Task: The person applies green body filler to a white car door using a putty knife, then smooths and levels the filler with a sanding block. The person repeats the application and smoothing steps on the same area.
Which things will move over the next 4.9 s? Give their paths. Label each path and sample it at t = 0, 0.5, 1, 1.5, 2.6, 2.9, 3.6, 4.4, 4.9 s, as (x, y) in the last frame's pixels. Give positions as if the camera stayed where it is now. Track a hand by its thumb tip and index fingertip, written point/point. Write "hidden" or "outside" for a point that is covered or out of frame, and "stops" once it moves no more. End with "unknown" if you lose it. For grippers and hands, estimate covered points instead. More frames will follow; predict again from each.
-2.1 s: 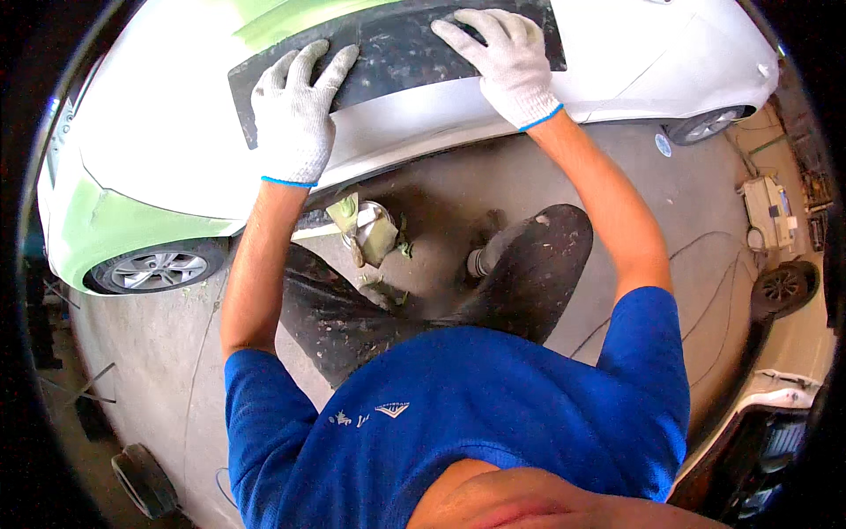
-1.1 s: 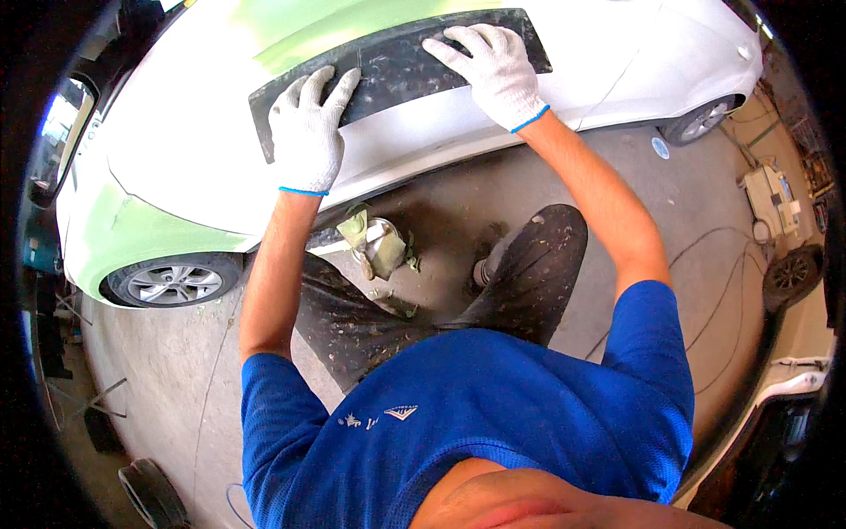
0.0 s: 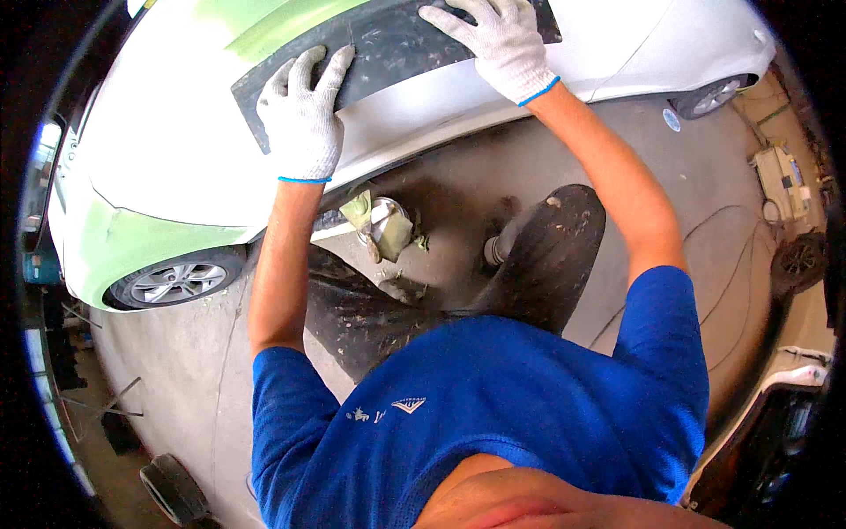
long black flexible scraper blade: (390, 46) (388, 40) (390, 28) (389, 44) (389, 43) (397, 57) (397, 41) (392, 56) (397, 61)
left hand: (315, 102)/(352, 52) (309, 100)/(346, 49) (308, 97)/(344, 43) (314, 102)/(349, 53) (313, 102)/(347, 52) (319, 119)/(354, 70) (311, 99)/(351, 48) (319, 111)/(353, 62) (306, 123)/(339, 71)

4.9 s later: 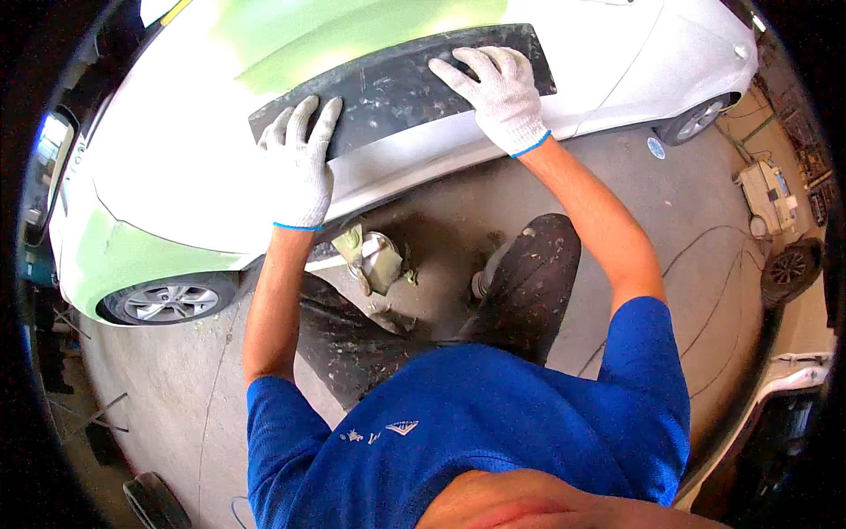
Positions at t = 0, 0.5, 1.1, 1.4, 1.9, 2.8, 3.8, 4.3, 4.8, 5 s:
long black flexible scraper blade: (394, 93) (386, 96) (389, 99) (391, 83) (396, 83) (390, 55) (386, 44) (381, 47) stops
left hand: (306, 149)/(340, 100) (307, 155)/(334, 109) (305, 159)/(336, 111) (300, 141)/(335, 93) (304, 143)/(340, 93) (300, 118)/(335, 69) stops
right hand: (472, 85)/(434, 67) (461, 89)/(420, 72) (460, 89)/(423, 71) (471, 76)/(429, 57) (471, 75)/(431, 58) (475, 49)/(433, 31) (469, 42)/(425, 22) stops

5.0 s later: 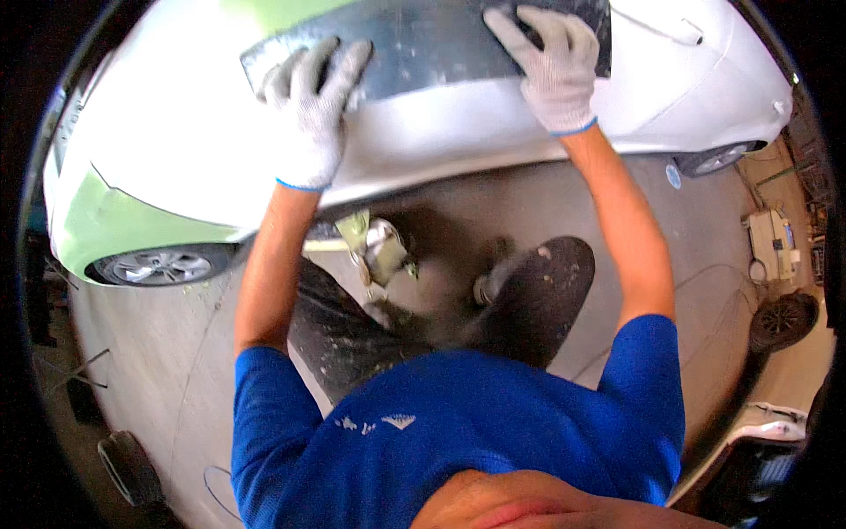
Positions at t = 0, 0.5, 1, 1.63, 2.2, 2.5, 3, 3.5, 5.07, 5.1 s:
long black flexible scraper blade: (427, 44) (432, 76) (433, 98) (441, 190) (453, 258) (428, 278) (435, 265) (443, 262) stops
left hand: (320, 100)/(367, 50) (325, 115)/(375, 67) (318, 151)/(365, 98) (363, 239)/(383, 201) (399, 295)/(416, 276) (411, 297)/(417, 282) (424, 311)/(416, 309) stops
right hand: (530, 46)/(484, 22) (527, 59)/(478, 36) (534, 100)/(480, 72) (503, 193)/(478, 171) (493, 247)/(487, 244) (449, 261)/(453, 259) (409, 306)/(413, 299) stops

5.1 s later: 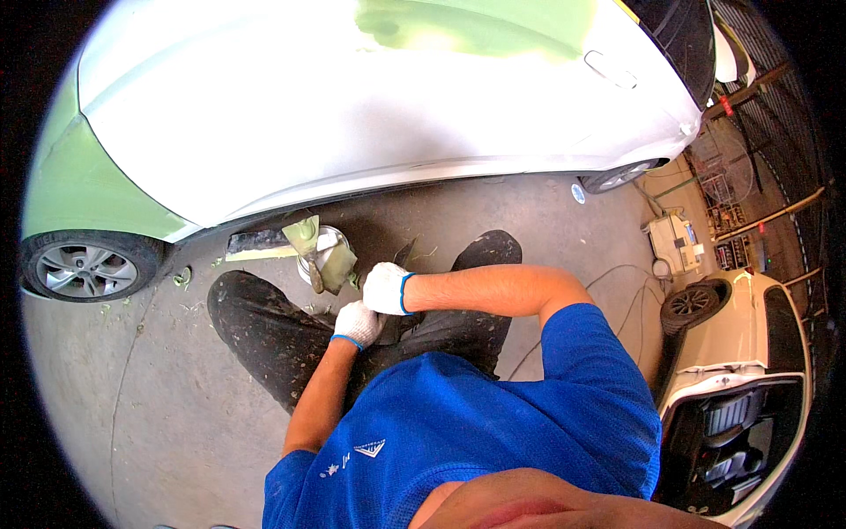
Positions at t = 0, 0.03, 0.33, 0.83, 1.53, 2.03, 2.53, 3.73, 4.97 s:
long black flexible scraper blade: (403, 261) (403, 260) (402, 261) (368, 285) (360, 294) (358, 294) (358, 289) (212, 316) (230, 313)
rectangular green-stained plastic spreader: (337, 267) (337, 267) (337, 267) (337, 267) (337, 267) (337, 267) (337, 267) (337, 267) (372, 243)
left hand: (386, 311)/(374, 313) (386, 311)/(374, 313) (386, 311)/(375, 312) (361, 307)/(363, 309) (357, 323)/(354, 325) (355, 326)/(351, 325) (357, 323)/(352, 318) (199, 318)/(201, 316) (223, 314)/(214, 309)
right hand: (377, 302)/(379, 296) (377, 301)/(379, 296) (377, 302)/(378, 296) (331, 330)/(336, 328) (336, 338)/(337, 337) (334, 337)/(329, 334) (330, 332)/(326, 328) (391, 258)/(383, 252) (383, 232)/(379, 227)

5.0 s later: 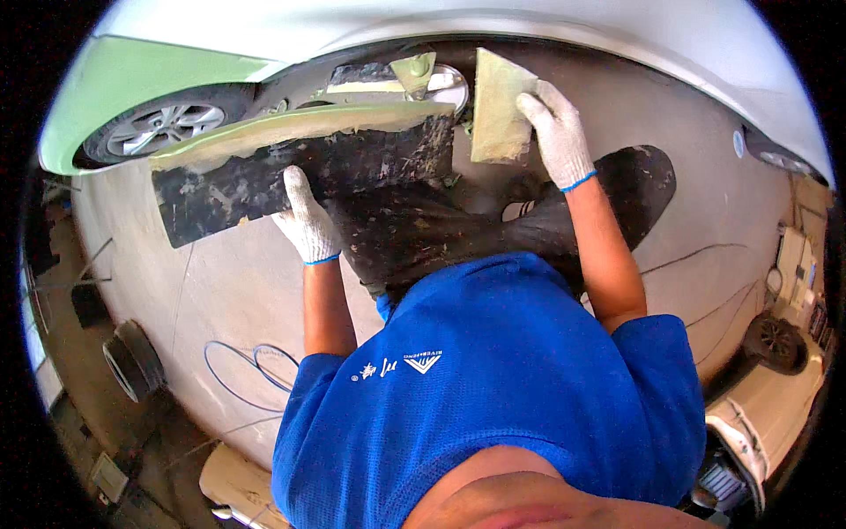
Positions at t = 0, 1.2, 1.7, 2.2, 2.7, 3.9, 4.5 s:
long black flexible scraper blade: (301, 165) (308, 145) (365, 139) (374, 141) (158, 221) (252, 113) hidden
rectangular green-stained plastic spreader: (502, 108) (466, 106) (432, 91) (455, 60) (524, 126) (481, 152) (698, 141)
triangular putty knife with handle: (415, 75) (415, 75) (415, 75) (415, 75) (415, 75) (415, 75) outside
left hand: (290, 169)/(285, 160) (338, 148)/(315, 124) (430, 175)/(419, 147) (424, 177)/(418, 158) (181, 202)/(171, 199) (255, 118)/(247, 119) (649, 72)/(656, 61)
right hand: (521, 98)/(518, 90) (485, 87)/(482, 73) (459, 61)/(455, 52) (489, 33)/(473, 15) (543, 114)/(532, 100) (499, 142)/(493, 134) (710, 145)/(699, 130)

